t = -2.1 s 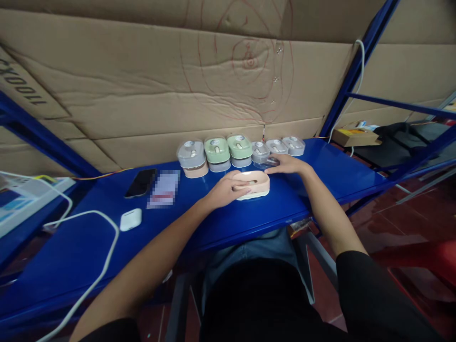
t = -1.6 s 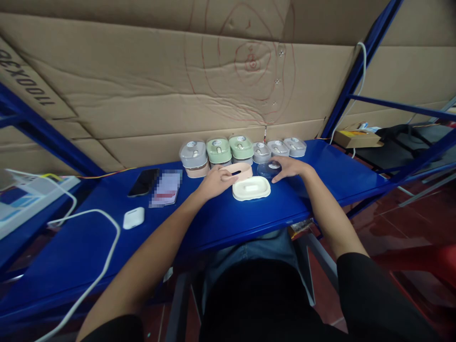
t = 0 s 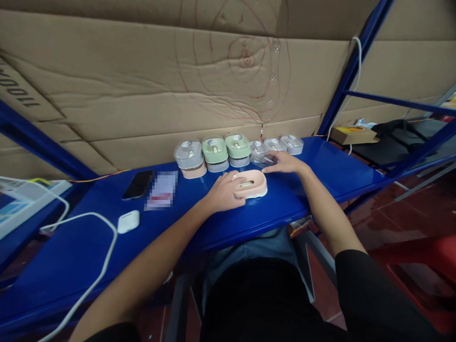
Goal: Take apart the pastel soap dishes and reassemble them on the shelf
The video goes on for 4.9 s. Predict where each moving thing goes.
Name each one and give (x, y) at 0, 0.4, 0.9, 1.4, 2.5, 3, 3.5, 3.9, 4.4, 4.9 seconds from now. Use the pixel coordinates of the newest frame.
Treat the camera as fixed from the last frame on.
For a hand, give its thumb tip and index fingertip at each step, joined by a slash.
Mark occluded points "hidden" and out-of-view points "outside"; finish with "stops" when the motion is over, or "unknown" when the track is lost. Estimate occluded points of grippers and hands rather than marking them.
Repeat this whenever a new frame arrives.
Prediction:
pink soap dish tray: (249, 182) (248, 182) (247, 182) (247, 182) (248, 184) (248, 184) (246, 183) (246, 183) (246, 182) (279, 136)
clear lid of pink soap dish: (266, 160) (265, 159) (265, 160) (264, 159) (254, 170) (247, 176) (246, 177) (246, 176) (247, 175) (281, 130)
left hand: (242, 199)/(248, 181) (240, 198)/(251, 183) (240, 198)/(251, 182) (241, 198)/(250, 181) (247, 198)/(240, 167) (246, 200)/(235, 164) (245, 196)/(238, 169) (245, 195)/(238, 169) (245, 194)/(238, 170) (243, 184)/(235, 165)
right hand: (261, 173)/(261, 158) (260, 173)/(260, 158) (259, 172)/(259, 158) (258, 171)/(260, 158) (256, 184)/(247, 163) (249, 194)/(236, 171) (248, 195)/(238, 169) (247, 195)/(239, 170) (252, 196)/(239, 168) (279, 143)/(284, 127)

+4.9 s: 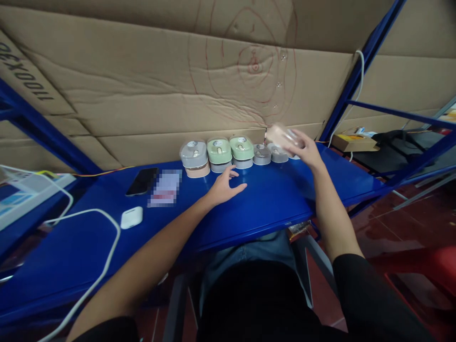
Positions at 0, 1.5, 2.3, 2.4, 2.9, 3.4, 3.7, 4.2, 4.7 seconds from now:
pink soap dish tray: (282, 141) (296, 144) stops
clear lid of pink soap dish: (284, 135) (297, 137) stops
grey soap dish tray: (262, 157) (279, 189) (254, 188) (254, 187) (245, 172) (240, 174) (241, 173) (256, 186) (255, 187)
clear lid of grey soap dish: (262, 150) (279, 185) (265, 168) (272, 168) (276, 170) (276, 171) (276, 171) (272, 162) (263, 167)
left hand: (245, 186)/(238, 167) (248, 193)/(242, 171) (249, 204)/(249, 174) (249, 204)/(250, 176) (244, 184)/(243, 177) (240, 185)/(237, 179) (242, 184)/(240, 178) (252, 202)/(249, 171) (247, 201)/(253, 174)
right hand: (282, 148)/(287, 132) (254, 178)/(263, 164) (262, 183)/(255, 163) (267, 176)/(265, 162) (271, 179)/(270, 164) (273, 183)/(270, 166) (272, 181)/(270, 165) (267, 172)/(267, 155) (261, 180)/(251, 160)

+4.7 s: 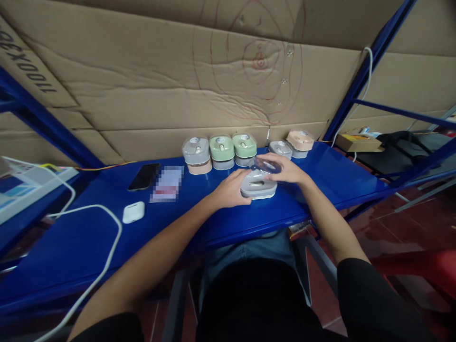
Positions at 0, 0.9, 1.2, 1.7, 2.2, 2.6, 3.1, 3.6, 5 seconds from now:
grey soap dish tray: (258, 185) (254, 187) (255, 186) (274, 165) (281, 144) stops
clear lid of grey soap dish: (266, 165) (254, 179) (255, 179) (274, 158) (281, 137) stops
green soap dish tray: (244, 148) (244, 148) (244, 148) (244, 148) (244, 148) (244, 148) (247, 147) (248, 178) (243, 171)
clear lid of green soap dish: (244, 141) (244, 141) (244, 141) (244, 141) (244, 141) (244, 141) (248, 141) (247, 169) (270, 169)
left hand: (249, 199)/(256, 172) (253, 201)/(245, 166) (252, 201)/(248, 169) (251, 194)/(249, 170) (251, 192)/(249, 172) (251, 192)/(249, 172) (251, 189)/(248, 170) (246, 177)/(240, 163) (241, 171)/(238, 178)
right hand: (263, 179)/(254, 158) (254, 197)/(240, 174) (255, 196)/(241, 172) (272, 176)/(274, 151) (273, 142)/(285, 135) (251, 153)/(257, 128) (250, 156)/(250, 136) (258, 190)/(242, 167) (274, 182)/(269, 162)

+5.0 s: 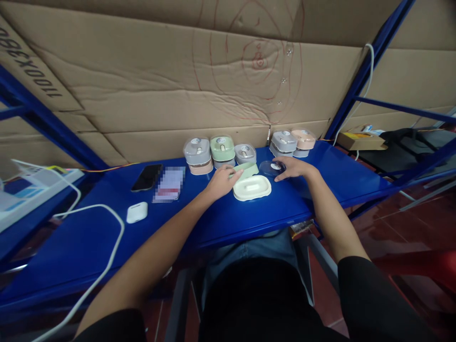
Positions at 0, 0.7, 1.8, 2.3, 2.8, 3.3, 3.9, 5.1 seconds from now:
green soap dish tray: (244, 171) (256, 182) (254, 185) (253, 184) (256, 181) (263, 161) (259, 150) (262, 152)
clear lid of green soap dish: (271, 168) (271, 167) (255, 174) (254, 176) (257, 174) (263, 155) (260, 145) (263, 146)
grey soap dish tray: (245, 157) (245, 157) (245, 157) (245, 157) (245, 157) (245, 157) (245, 157) (250, 183)
clear lid of grey soap dish: (245, 150) (245, 150) (245, 150) (245, 150) (245, 150) (245, 150) (245, 150) (259, 163)
left hand: (241, 171)/(239, 178) (256, 196)/(251, 187) (253, 202)/(244, 164) (252, 200)/(244, 164) (252, 194)/(244, 167) (250, 189)/(244, 166) (250, 189)/(245, 167) (251, 196)/(246, 166)
right hand: (275, 181)/(270, 161) (274, 179)/(270, 161) (260, 191)/(246, 169) (258, 193)/(245, 172) (257, 189)/(251, 168) (263, 159)/(264, 156) (254, 148)/(253, 140) (257, 178)/(251, 159)

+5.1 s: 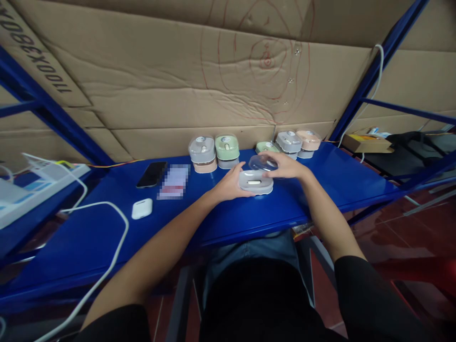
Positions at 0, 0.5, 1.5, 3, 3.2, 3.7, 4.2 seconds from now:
grey soap dish tray: (256, 182) (252, 169) (257, 181) (255, 173) (257, 164) (268, 143) (268, 144)
clear lid of grey soap dish: (263, 163) (277, 160) (277, 168) (256, 167) (259, 159) (268, 136) (268, 137)
left hand: (254, 196)/(250, 166) (250, 177)/(249, 173) (256, 191)/(254, 182) (249, 181)/(247, 179) stops
right hand: (261, 178)/(255, 158) (271, 168)/(274, 156) (275, 179)/(274, 163) (255, 186)/(257, 161) (256, 174)/(261, 150) (260, 148)/(270, 132) (259, 145)/(267, 132)

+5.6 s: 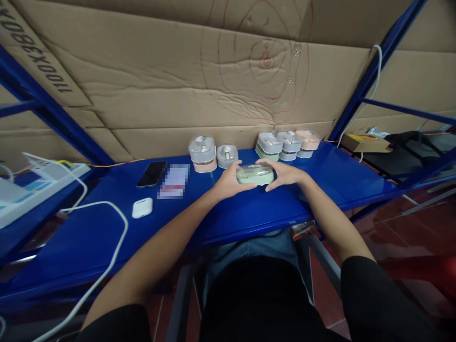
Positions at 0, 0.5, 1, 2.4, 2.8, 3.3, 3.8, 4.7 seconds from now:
green soap dish tray: (254, 178) (258, 182) (250, 166) (262, 182) (261, 183) (260, 178) (257, 171) (249, 155)
clear lid of green soap dish: (254, 170) (275, 160) (279, 168) (279, 160) (261, 174) (259, 172) (257, 165) (249, 148)
left hand: (254, 188)/(244, 162) (257, 197)/(253, 168) (251, 177)/(249, 173) (256, 196)/(255, 169) (258, 198)/(248, 163) (249, 186)/(244, 163) (250, 180)/(250, 175) (226, 164)/(230, 162)
right hand: (264, 190)/(254, 165) (268, 169)/(268, 160) (278, 178)/(278, 163) (274, 171)/(275, 155) (264, 187)/(256, 165) (253, 182)/(256, 165) (257, 175)/(266, 179) (229, 174)/(226, 156)

